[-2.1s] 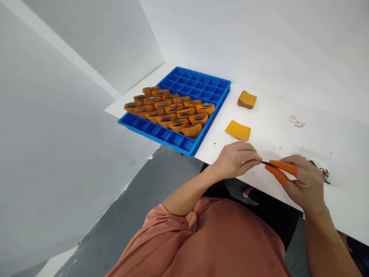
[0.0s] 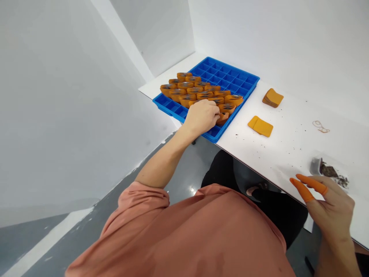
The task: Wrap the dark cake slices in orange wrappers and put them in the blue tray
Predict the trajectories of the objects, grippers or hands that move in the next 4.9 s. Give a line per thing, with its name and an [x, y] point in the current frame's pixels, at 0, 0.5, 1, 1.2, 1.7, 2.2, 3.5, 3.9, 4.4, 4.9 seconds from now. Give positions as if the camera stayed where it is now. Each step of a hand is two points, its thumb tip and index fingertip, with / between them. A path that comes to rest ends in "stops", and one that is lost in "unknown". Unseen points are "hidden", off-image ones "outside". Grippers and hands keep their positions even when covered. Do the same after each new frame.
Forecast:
orange wrapper: [263, 128] [263, 128] [263, 128] [263, 128] [263, 128] [263, 128] [297, 124] [315, 130] [328, 132] [330, 130]
dark cake slice: hidden hidden hidden hidden hidden [319, 168] [368, 157] [362, 131] [338, 131] [331, 125]
left hand: [217, 114]/[216, 119] [219, 111]/[219, 115] [229, 133]/[228, 112] [235, 138]/[234, 118] [255, 158]/[264, 149] [255, 157]/[263, 149] [290, 125]/[282, 125] [312, 135]/[301, 133] [318, 136]/[309, 136] [324, 128]/[310, 130]
right hand: [296, 182]/[298, 177] [299, 186]/[301, 183] [348, 195]/[350, 189] [362, 182]/[364, 180] [331, 176]/[319, 163] [326, 176]/[314, 163] outside [367, 130]/[367, 135] [337, 133]/[343, 136] [336, 137]/[337, 137]

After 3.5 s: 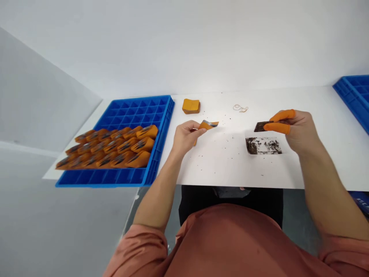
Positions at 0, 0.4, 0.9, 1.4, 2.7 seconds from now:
orange wrapper: [208, 125] [223, 123] [225, 124] [227, 120] [228, 126]
dark cake slice: [263, 126] [235, 115] [231, 119] [228, 113] hidden
left hand: [205, 129]/[201, 132] [226, 127]/[218, 130] [227, 127]/[222, 130] [223, 120]/[223, 123] [229, 126]/[230, 127]
right hand: [264, 127]/[273, 122] [235, 114]/[243, 115] [229, 122]/[237, 120] [235, 123]/[237, 121] [232, 126]/[230, 126]

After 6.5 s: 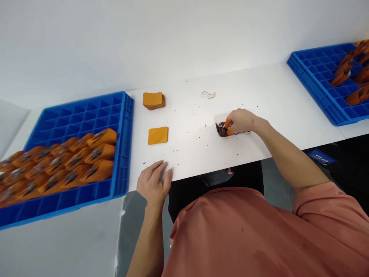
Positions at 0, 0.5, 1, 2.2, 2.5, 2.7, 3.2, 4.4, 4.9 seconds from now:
orange wrapper: [158, 135] [158, 135] [158, 135] [158, 135] [158, 135] [158, 135] [162, 135] [171, 162] [169, 167]
dark cake slice: hidden hidden [229, 127] [204, 173] [203, 172] [209, 168] [215, 168] [204, 169] [176, 170]
left hand: [169, 168]/[167, 163] [169, 169]/[168, 164] [170, 169]/[168, 164] [194, 174]/[197, 173] [192, 175]/[193, 172] [164, 143]/[166, 138] [165, 139]/[158, 130] [168, 162]/[156, 172] [175, 170]/[161, 179]
right hand: [229, 134]/[227, 130] [227, 134]/[224, 128] [232, 132]/[234, 128] [205, 175]/[204, 171] [208, 173]/[208, 174] [213, 170]/[213, 170] [219, 170]/[220, 169] [208, 172]/[214, 169] [188, 167]/[192, 170]

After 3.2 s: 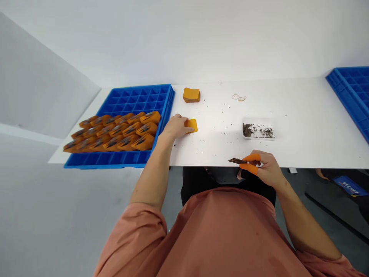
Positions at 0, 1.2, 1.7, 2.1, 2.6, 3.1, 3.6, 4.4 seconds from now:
orange wrapper: [191, 125] [201, 147] [201, 151] [203, 151] [207, 151] [204, 153] [211, 156] [203, 162]
dark cake slice: [238, 162] [234, 156] [213, 150] [215, 149] [215, 150] [211, 148] [214, 150] [209, 161]
left hand: [193, 129]/[188, 121] [200, 146]/[188, 152] [209, 152]/[193, 158] [207, 151]/[198, 156] [210, 153]/[205, 156] [209, 154]/[204, 154] [205, 157]/[203, 156] [202, 162]/[202, 163]
right hand: [241, 164]/[242, 163] [237, 159]/[242, 159] [224, 149]/[226, 154] [227, 148]/[228, 150] [227, 147]/[232, 157] [223, 150]/[220, 150] [223, 151]/[220, 154] [220, 158]/[217, 160]

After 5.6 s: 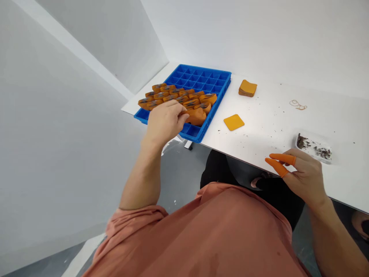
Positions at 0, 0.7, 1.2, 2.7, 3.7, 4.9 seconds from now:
left hand: [186, 115]/[186, 118] [189, 115]/[190, 118] [188, 117]/[188, 120] [189, 114]/[193, 115] [198, 113]/[197, 116] [236, 140]/[234, 137]
right hand: [270, 159]/[269, 158] [273, 160]/[271, 160] [273, 161]/[270, 161] [265, 159]/[264, 159] [267, 162]/[265, 161] [294, 141]/[298, 137]

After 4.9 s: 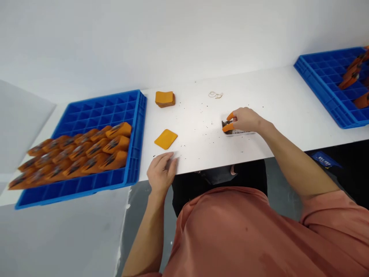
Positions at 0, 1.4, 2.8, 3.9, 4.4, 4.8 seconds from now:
dark cake slice: hidden hidden hidden [235, 133] [248, 123] [247, 129]
left hand: [175, 157]/[174, 154] [175, 158]/[175, 157] [176, 158]/[176, 158] [173, 156]/[171, 156] [172, 139]/[167, 141] [163, 140]/[165, 144]
right hand: [223, 130]/[227, 123] [232, 131]/[238, 131] [239, 135]/[240, 132] [237, 135]/[238, 132] [248, 124]/[255, 122] [249, 132]/[255, 127]

